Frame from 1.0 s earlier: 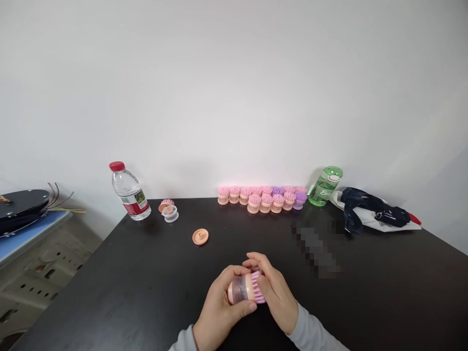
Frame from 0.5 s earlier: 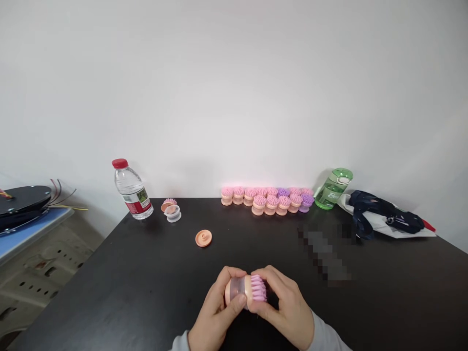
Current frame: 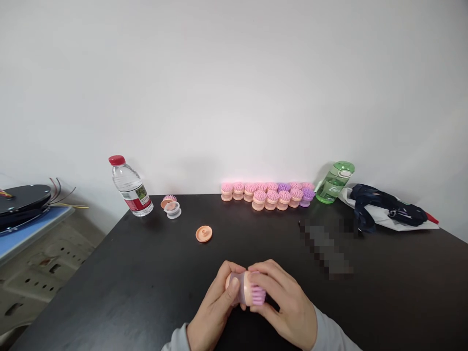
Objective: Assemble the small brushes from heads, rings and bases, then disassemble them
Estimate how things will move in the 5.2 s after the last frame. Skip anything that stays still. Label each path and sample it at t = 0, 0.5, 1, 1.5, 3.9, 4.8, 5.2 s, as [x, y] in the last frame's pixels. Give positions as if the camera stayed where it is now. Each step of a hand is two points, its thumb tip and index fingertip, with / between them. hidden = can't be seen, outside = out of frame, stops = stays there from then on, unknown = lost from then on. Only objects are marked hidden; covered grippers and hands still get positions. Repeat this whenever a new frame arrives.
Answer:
assembled pink brush: [246, 289] [244, 286] [244, 284] [251, 289] [245, 202] stops
pink bristle brush head: [168, 201] [168, 201] [168, 201] [168, 201] [198, 211] [246, 257] [277, 263]
clear plastic ring: [173, 210] [173, 210] [173, 210] [173, 210] hidden [251, 291] [248, 294]
left hand: [241, 279]/[249, 283] [239, 284]/[242, 273] [242, 286]/[243, 273] [250, 300]/[252, 283] [205, 216]/[202, 208] [240, 286]/[240, 264] [241, 279]/[239, 262]
right hand: [255, 295]/[250, 293] [253, 297]/[251, 262] [251, 307]/[253, 260] [253, 296]/[249, 278] [264, 291]/[248, 280] [257, 258]/[237, 242] [267, 265]/[263, 245]

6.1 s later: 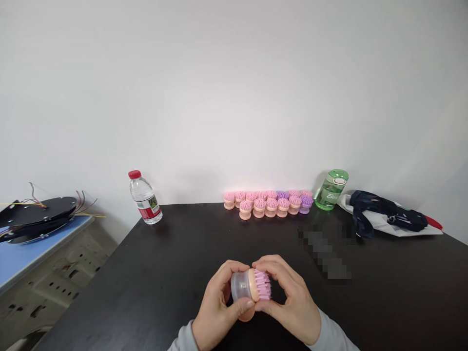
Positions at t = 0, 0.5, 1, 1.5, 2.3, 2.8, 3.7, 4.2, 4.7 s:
pink bristle brush head: [260, 285] [260, 292] [261, 288] [263, 285] [264, 277] [262, 278] [261, 284] [258, 287] [219, 256]
clear plastic ring: [241, 286] [240, 289] [242, 287] [245, 283] [245, 278] [244, 281] [243, 290] [241, 291] [234, 259]
round peach brush base: [247, 314] [247, 314] [247, 314] [247, 314] [247, 314] [247, 314] [247, 314] [246, 307] [245, 302]
left hand: [255, 301]/[250, 273] [251, 294]/[249, 283] [254, 306]/[249, 279] [238, 286]/[248, 275] [239, 286]/[246, 265] [241, 279]/[247, 268] [258, 310]/[252, 278] [252, 304]/[247, 278] [232, 263]/[219, 246]
right hand: [253, 304]/[255, 271] [259, 303]/[253, 296] [255, 312]/[255, 274] [254, 303]/[258, 275] [257, 292]/[261, 263] [257, 293]/[261, 262] [256, 297]/[260, 261] [253, 300]/[257, 263] [238, 346]/[235, 282]

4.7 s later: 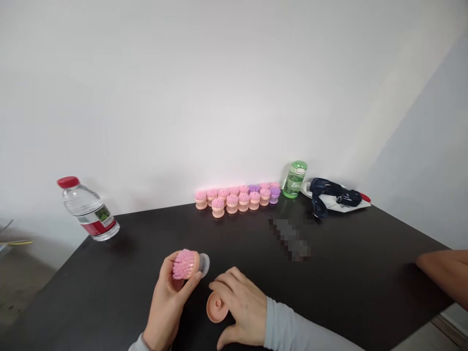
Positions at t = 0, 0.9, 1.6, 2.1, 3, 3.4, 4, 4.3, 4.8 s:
pink bristle brush head: [186, 264] [202, 277] [199, 282] [199, 283] [204, 292] [199, 286] [204, 295] [205, 298] [198, 292]
clear plastic ring: [203, 264] [219, 281] [216, 281] [215, 284] [223, 292] [219, 284] [222, 291] [226, 292] [216, 287]
round peach brush base: [217, 306] [233, 277] [227, 280] [224, 283] [232, 291] [227, 283] [230, 289] [232, 292] [223, 285]
left hand: [200, 268]/[186, 253] [215, 288]/[210, 267] [216, 293]/[209, 275] [217, 295]/[208, 282] [225, 312]/[214, 281] [222, 298]/[208, 278] [226, 310]/[213, 284] [226, 306]/[211, 285] [222, 299]/[203, 285]
right hand: outside/[207, 287] [233, 296]/[228, 258] [225, 299]/[227, 272] [221, 300]/[224, 275] [233, 272]/[225, 281] [224, 290]/[221, 272] [225, 298]/[226, 301] [227, 274]/[214, 308] [220, 298]/[214, 293]

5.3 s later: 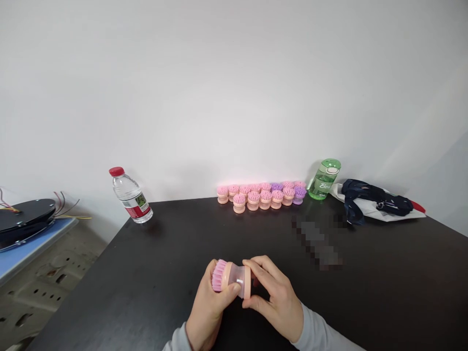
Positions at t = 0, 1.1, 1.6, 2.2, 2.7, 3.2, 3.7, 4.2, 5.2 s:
pink bristle brush head: [222, 276] [222, 277] [224, 281] [230, 292] [222, 281] [226, 286] [230, 295] [226, 286] [224, 287]
clear plastic ring: [237, 280] [238, 280] [241, 282] [249, 291] [240, 278] [244, 284] [250, 293] [243, 283] [241, 283]
round peach brush base: [247, 283] [248, 282] [251, 283] [259, 291] [250, 277] [254, 283] [260, 293] [254, 282] [251, 281]
left hand: [240, 281]/[228, 277] [240, 283]/[229, 279] [247, 297]/[228, 281] [251, 307]/[235, 281] [244, 290]/[227, 271] [249, 301]/[233, 275] [249, 310]/[239, 284] [249, 300]/[233, 273] [245, 296]/[235, 274]
right hand: [241, 303]/[241, 265] [242, 300]/[246, 270] [247, 306]/[246, 277] [257, 263]/[254, 317] [244, 299]/[240, 262] [252, 286]/[252, 299] [248, 269]/[258, 312] [250, 278]/[246, 287] [246, 299]/[237, 270]

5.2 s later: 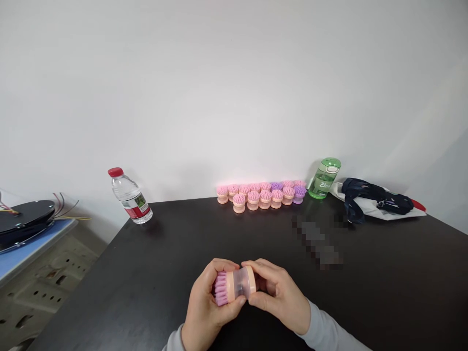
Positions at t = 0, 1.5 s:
right hand: [246, 300]/[237, 270] [246, 287]/[246, 290]

